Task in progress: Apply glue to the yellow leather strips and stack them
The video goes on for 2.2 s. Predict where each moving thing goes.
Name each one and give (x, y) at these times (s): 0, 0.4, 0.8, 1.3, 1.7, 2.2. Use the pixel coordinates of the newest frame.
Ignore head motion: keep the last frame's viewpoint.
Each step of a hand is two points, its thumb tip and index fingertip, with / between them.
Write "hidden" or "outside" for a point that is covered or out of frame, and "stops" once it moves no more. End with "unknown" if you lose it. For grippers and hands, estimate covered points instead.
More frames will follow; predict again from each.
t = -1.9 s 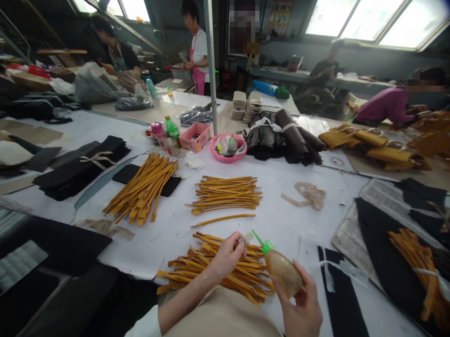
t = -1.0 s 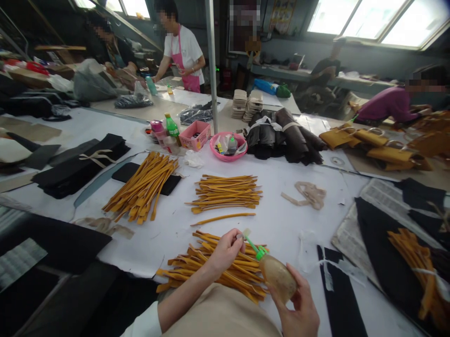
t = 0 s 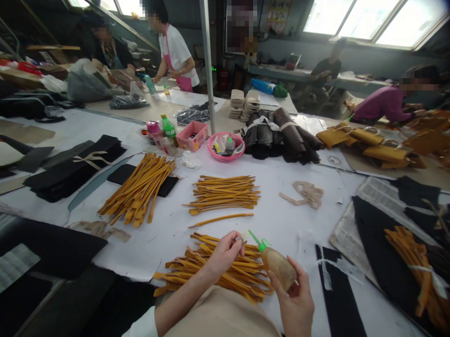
glue bottle with green nozzle: (278, 267) (283, 267) (276, 272) (282, 259) (300, 261) (307, 266)
yellow leather strip: (221, 256) (221, 254) (221, 253) (223, 251) (208, 232) hidden
left hand: (246, 238)/(242, 248) (245, 237)/(242, 246) (245, 237)/(242, 245) (245, 236)/(244, 243) (245, 217)/(249, 218) (246, 231)/(248, 231)
right hand: (274, 276)/(290, 261) (275, 274)/(292, 260) (272, 278)/(285, 261) (279, 264)/(291, 255) (301, 261)/(304, 258) (307, 264)/(311, 265)

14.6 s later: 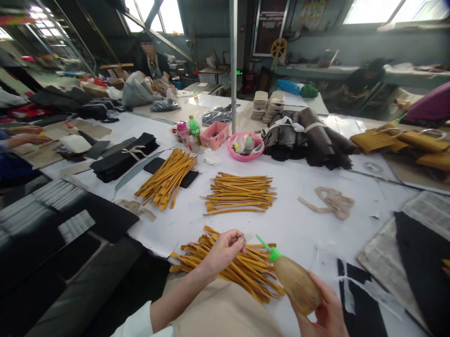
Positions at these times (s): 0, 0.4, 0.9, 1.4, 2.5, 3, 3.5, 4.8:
glue bottle with green nozzle: (295, 282) (288, 277) (286, 270) (281, 273) hidden hidden (302, 279) (290, 279)
yellow leather strip: (221, 255) (222, 253) (222, 250) (224, 250) hidden hidden (231, 243) (227, 250)
left hand: (248, 238)/(247, 242) (249, 237)/(248, 243) (249, 236)/(247, 241) (250, 235)/(249, 241) (271, 214)/(265, 221) unknown
right hand: (293, 291)/(311, 275) (285, 287)/(299, 269) (286, 283)/(300, 267) (280, 283)/(293, 266) unknown

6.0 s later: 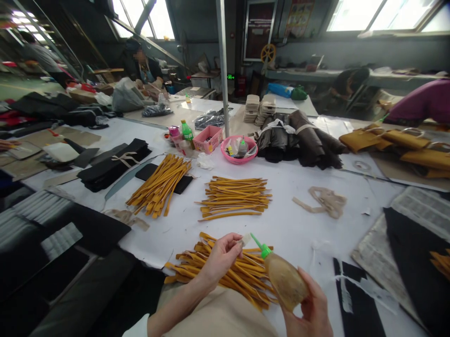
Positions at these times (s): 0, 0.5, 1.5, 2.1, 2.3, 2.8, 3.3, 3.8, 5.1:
glue bottle with green nozzle: (285, 279) (278, 271) (287, 278) (285, 281) (290, 278) (280, 267) (283, 272) (285, 271) (310, 276)
yellow leather strip: (221, 257) (219, 256) (220, 257) (221, 258) (219, 256) (217, 253) (217, 253) (216, 253) (209, 247)
left hand: (245, 241)/(245, 241) (245, 240)/(244, 240) (245, 242)/(245, 243) (246, 240)/(246, 243) (243, 239)/(244, 241) (240, 236)/(241, 237) (240, 236)/(241, 236) (239, 236)/(240, 237) (235, 233)/(236, 221)
right hand: (278, 287)/(295, 271) (277, 282)/(293, 266) (284, 286)/(297, 265) (285, 291)/(298, 270) (280, 287)/(300, 269) (276, 276)/(294, 263) (276, 276)/(294, 262) (278, 278)/(296, 265) (309, 280)/(317, 271)

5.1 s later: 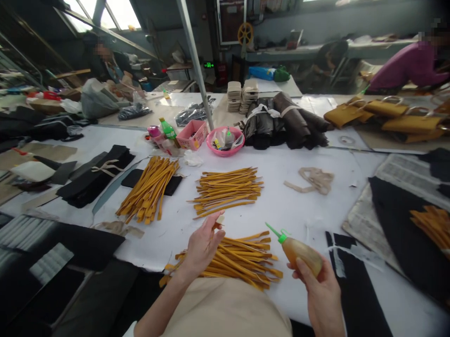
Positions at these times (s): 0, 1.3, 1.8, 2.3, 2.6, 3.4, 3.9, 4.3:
glue bottle with green nozzle: (301, 256) (307, 265) (313, 268) (315, 267) (308, 263) (296, 255) (292, 262) (281, 266)
yellow leather strip: hidden (233, 248) (233, 248) (231, 244) (217, 237) (221, 243) (222, 247) (217, 247)
left hand: (223, 227)/(224, 215) (254, 275)/(253, 275) (258, 267)/(256, 266) (243, 247)/(243, 248) (236, 232)/(237, 230) (250, 231)/(236, 241) (241, 230)/(241, 238) (240, 232)/(241, 238)
right hand: (299, 260)/(308, 249) (306, 267)/(314, 263) (311, 269)/(319, 266) (314, 269)/(321, 265) (306, 264)/(314, 259) (294, 259)/(302, 252) (289, 266)/(301, 252) (278, 276)/(294, 260)

